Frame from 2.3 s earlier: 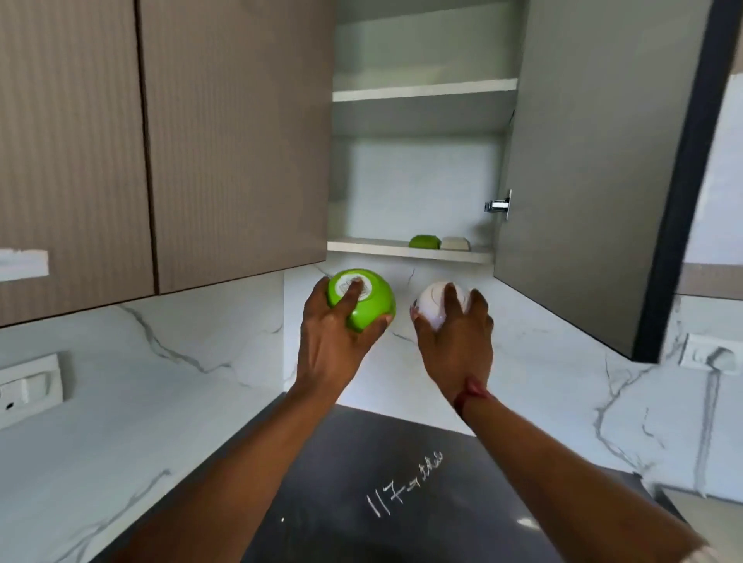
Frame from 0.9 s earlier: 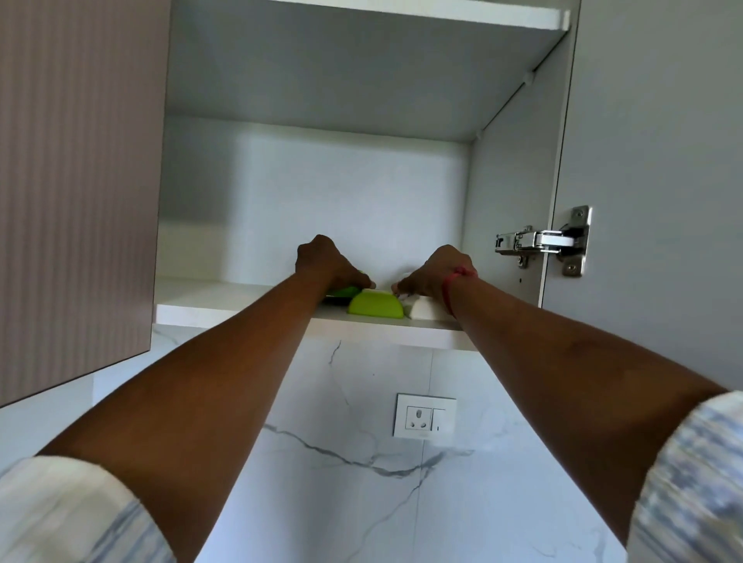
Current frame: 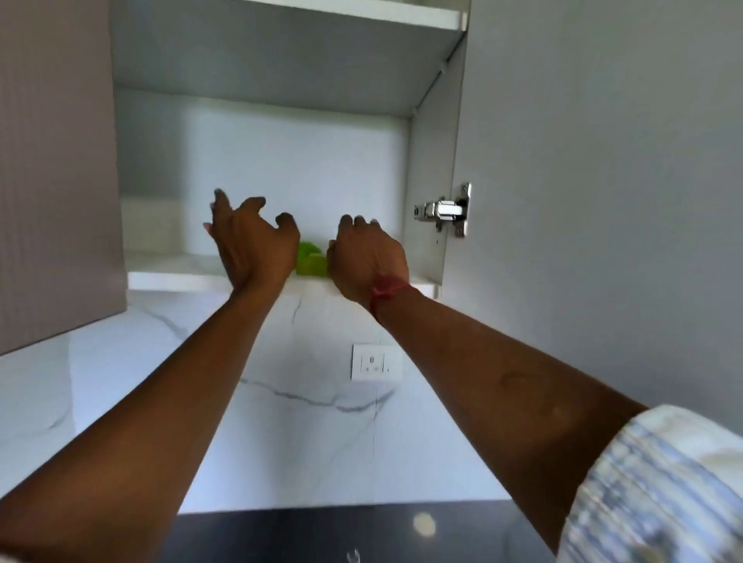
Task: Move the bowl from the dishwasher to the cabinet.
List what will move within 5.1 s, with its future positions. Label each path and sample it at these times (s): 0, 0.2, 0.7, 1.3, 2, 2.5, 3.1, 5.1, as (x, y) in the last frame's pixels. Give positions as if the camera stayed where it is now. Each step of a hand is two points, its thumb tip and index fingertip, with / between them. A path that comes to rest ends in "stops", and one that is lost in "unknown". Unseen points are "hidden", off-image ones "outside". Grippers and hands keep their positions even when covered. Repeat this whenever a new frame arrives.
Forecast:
left hand: (281, 216)/(261, 199) (331, 322)/(317, 289) outside unknown
right hand: (341, 242)/(350, 230) (350, 362)/(353, 330) outside unknown

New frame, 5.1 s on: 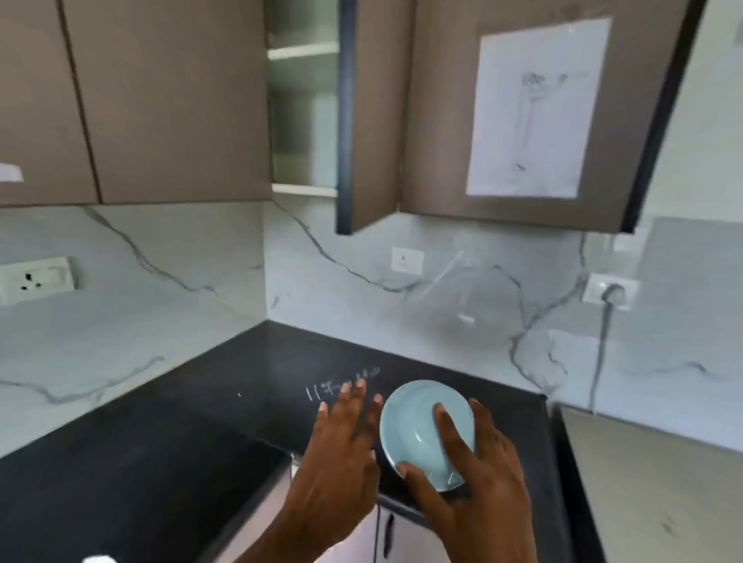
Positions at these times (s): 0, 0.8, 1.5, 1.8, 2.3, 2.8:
light blue bowl: (426, 433) (280, 169) (300, 165) (302, 172) (304, 175) (294, 171)
left hand: (374, 445)/(373, 389) (232, 203)/(233, 165) (280, 183)/(284, 155) (279, 182)/(281, 155) (277, 190)/(278, 165) (271, 192)/(274, 164)
right hand: (405, 471)/(430, 409) (266, 175)/(293, 159) (291, 166)/(305, 160) (289, 171)/(309, 168) (293, 173)/(312, 164) (286, 171)/(297, 153)

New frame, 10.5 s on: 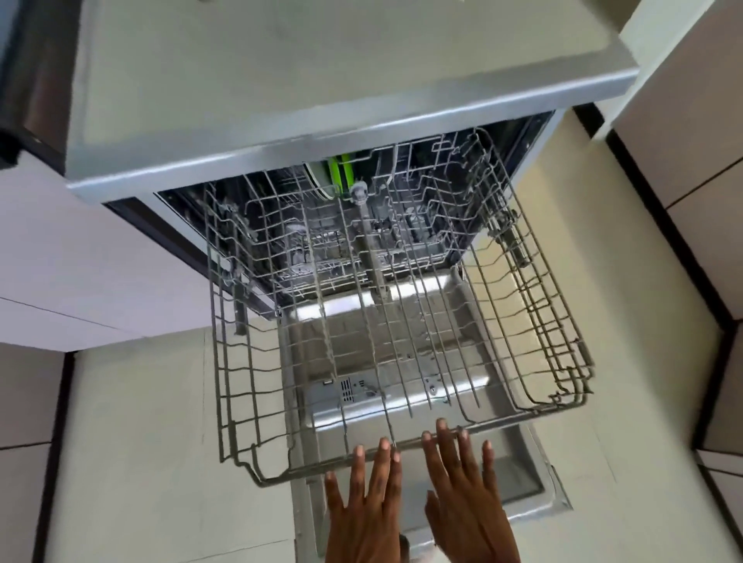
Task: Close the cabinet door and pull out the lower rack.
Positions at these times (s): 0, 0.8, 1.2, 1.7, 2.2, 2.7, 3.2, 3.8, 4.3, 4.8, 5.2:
upper dishwasher wire rack: hidden (378, 257) (363, 214) (358, 197) (355, 186) (355, 179) stops
lower dishwasher wire rack: (366, 238) (366, 238) (366, 238) (366, 238) (366, 238) (366, 238) (366, 238) (357, 244) (356, 243) (364, 269) (370, 290)

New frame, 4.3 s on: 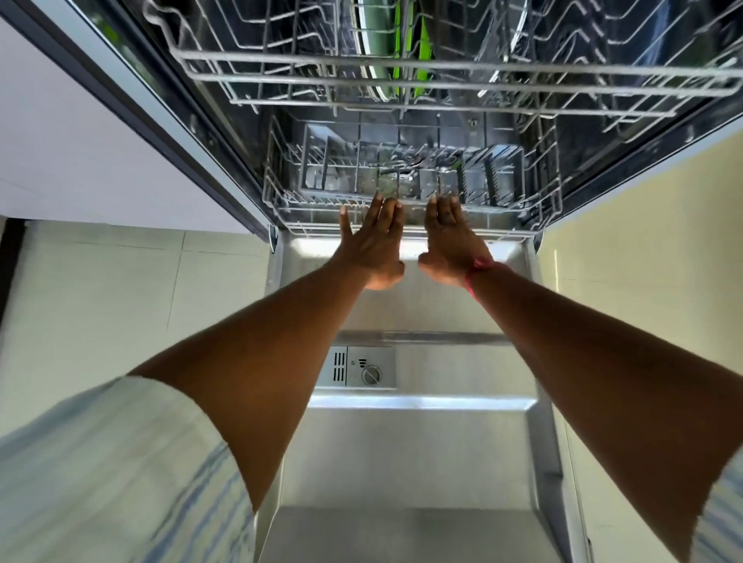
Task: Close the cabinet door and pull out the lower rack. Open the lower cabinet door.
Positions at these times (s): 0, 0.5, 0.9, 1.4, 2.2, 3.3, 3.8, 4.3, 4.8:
lower dishwasher wire rack: (412, 157) (414, 203) (417, 238) (418, 308) (415, 360) (355, 232) stops
left hand: (400, 261)/(398, 201) (408, 348)/(399, 277) (416, 416)/(401, 338) (425, 550)/(407, 449) outside/(401, 546) outside outside outside outside
right hand: (425, 257)/(436, 199) (424, 339)/(439, 273) (431, 410)/(443, 333) (431, 535)/(451, 439) outside/(441, 546) outside outside outside outside

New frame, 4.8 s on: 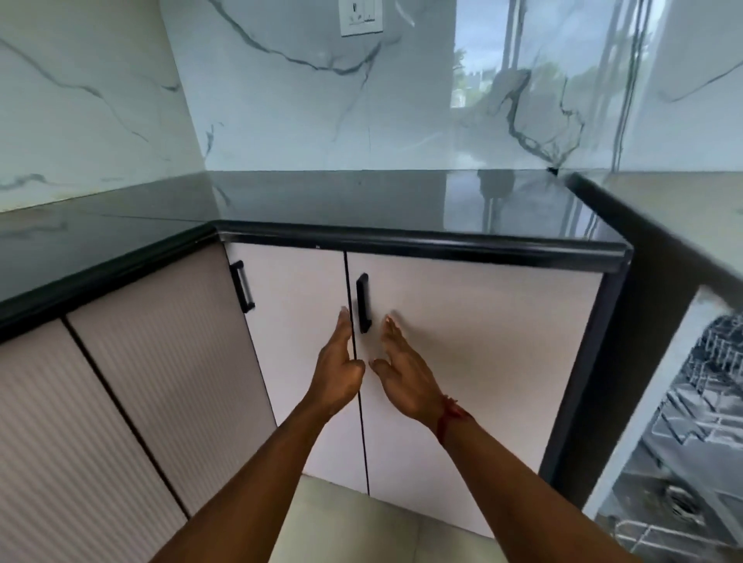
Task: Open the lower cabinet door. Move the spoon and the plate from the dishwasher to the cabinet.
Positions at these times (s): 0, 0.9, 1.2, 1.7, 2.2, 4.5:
beige cabinet door with black handle: (464, 389) (460, 413) (482, 511) (582, 549) (610, 544) (617, 508)
left hand: (352, 372)/(345, 311) (349, 427)/(351, 359) outside/(437, 486) outside outside outside
right hand: (374, 357)/(384, 317) (364, 426)/(367, 368) outside/(443, 490) outside outside outside

